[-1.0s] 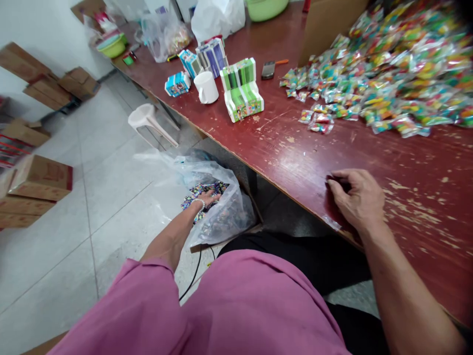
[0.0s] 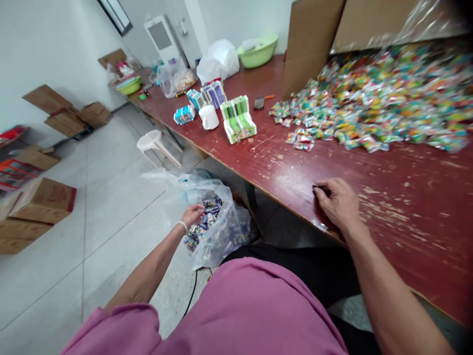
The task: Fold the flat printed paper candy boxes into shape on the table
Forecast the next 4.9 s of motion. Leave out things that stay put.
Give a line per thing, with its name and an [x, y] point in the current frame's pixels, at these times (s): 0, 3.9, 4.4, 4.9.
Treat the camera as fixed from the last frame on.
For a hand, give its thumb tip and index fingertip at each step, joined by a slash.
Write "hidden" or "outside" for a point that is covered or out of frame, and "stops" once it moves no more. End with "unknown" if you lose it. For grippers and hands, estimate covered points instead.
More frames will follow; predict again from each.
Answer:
stack of flat purple boxes: [214, 96] hidden [217, 91] [231, 58]

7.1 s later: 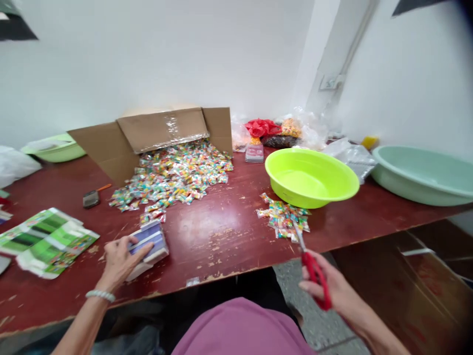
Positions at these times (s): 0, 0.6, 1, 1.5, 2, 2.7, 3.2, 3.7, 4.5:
stack of flat purple boxes: [146, 247] [154, 247] [152, 246] [153, 244] [160, 243] [157, 244] [157, 246] [159, 246] [164, 248]
red-handled scissors: [311, 266] [165, 273] [164, 268] [165, 266] [177, 270] [342, 231] hidden hidden hidden
left hand: [151, 245]/[139, 244] [151, 252]/[143, 244] [150, 252]/[146, 246] [150, 251]/[147, 245] [152, 250]/[146, 245] [153, 246]/[146, 234] stops
right hand: [302, 280]/[301, 253] [148, 288]/[160, 271] [156, 252]/[155, 268] [149, 262]/[154, 274] [158, 273]/[168, 272] [337, 229]/[340, 231] unknown

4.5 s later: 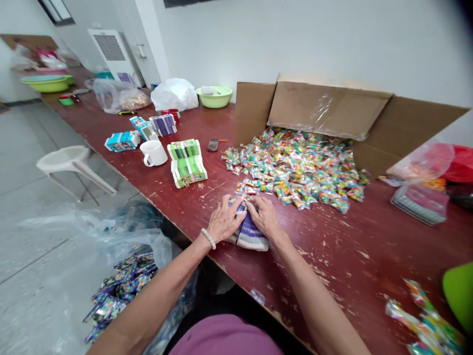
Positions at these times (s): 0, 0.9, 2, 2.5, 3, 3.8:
stack of flat purple boxes: [249, 228] [259, 240] [261, 247] [261, 249] [267, 251] [275, 237]
stack of flat purple boxes: hidden [234, 220] [206, 196] [222, 201] [216, 197] [216, 197]
white paper band: hidden hidden [250, 219] [257, 225] [269, 226] [279, 223]
left hand: [244, 213]/[243, 202] [240, 221]/[232, 197] [210, 192]/[200, 176] [220, 200]/[218, 184] [270, 245]/[266, 239] [276, 236]/[265, 212]
right hand: [247, 202]/[246, 205] [269, 220]/[260, 217] [275, 230]/[267, 227] [275, 230]/[268, 227] [278, 233]/[272, 229] [294, 225]/[281, 214]

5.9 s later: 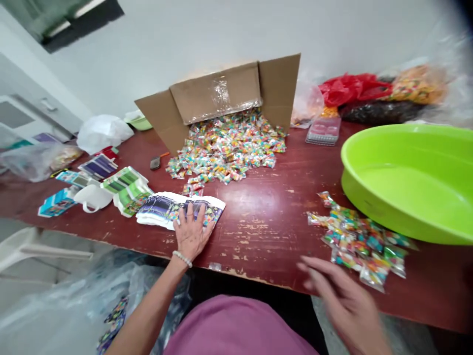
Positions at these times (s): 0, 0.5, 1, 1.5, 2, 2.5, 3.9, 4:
stack of flat purple boxes: [201, 213] [187, 217] [186, 216] [167, 214] stops
purple printed candy box: hidden hidden hidden [197, 223] [198, 230] [202, 230] [205, 247] [202, 252]
left hand: [212, 221]/[204, 205] [208, 227]/[199, 211] [208, 226]/[199, 211] [194, 216]/[210, 219] [193, 237]/[211, 237] [210, 223]/[216, 228] [202, 229]/[211, 224] [200, 227]/[215, 224]
right hand: [288, 264]/[280, 251] [215, 221]/[217, 207] [217, 213]/[219, 214] [212, 207]/[214, 211] [213, 215]/[215, 218] [207, 220]/[208, 220] [210, 227]/[209, 229] [208, 229]/[206, 234]

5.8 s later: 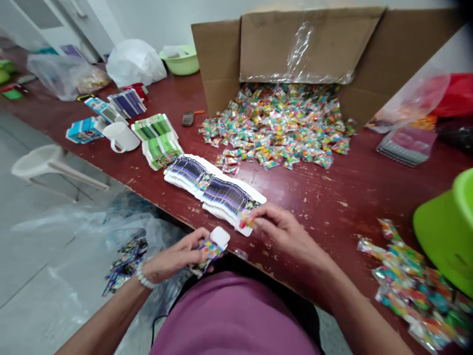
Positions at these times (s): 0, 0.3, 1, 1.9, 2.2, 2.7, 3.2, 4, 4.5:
purple printed candy box: [210, 250] [226, 248] [222, 249] [226, 257] [226, 261] [193, 249] hidden hidden hidden
clear packet of colorful candy: [246, 220] [238, 236] hidden hidden hidden hidden hidden hidden hidden
purple printed candy box: hidden hidden hidden hidden hidden hidden [253, 212] [256, 213] [252, 247]
left hand: [213, 259]/[216, 250] [236, 255]/[235, 244] [222, 226]/[233, 229] [229, 232]/[245, 228] [227, 233]/[247, 232] [187, 225]/[197, 213] [158, 235]/[159, 225] [254, 219]/[257, 206] [264, 263]/[268, 260]
right hand: [256, 219]/[248, 220] [246, 238]/[238, 241] [233, 236]/[238, 221] [235, 248]/[234, 239] [233, 248]/[232, 246] [214, 267]/[228, 219] [247, 218]/[262, 197] [275, 206]/[277, 209] [269, 224]/[267, 209]

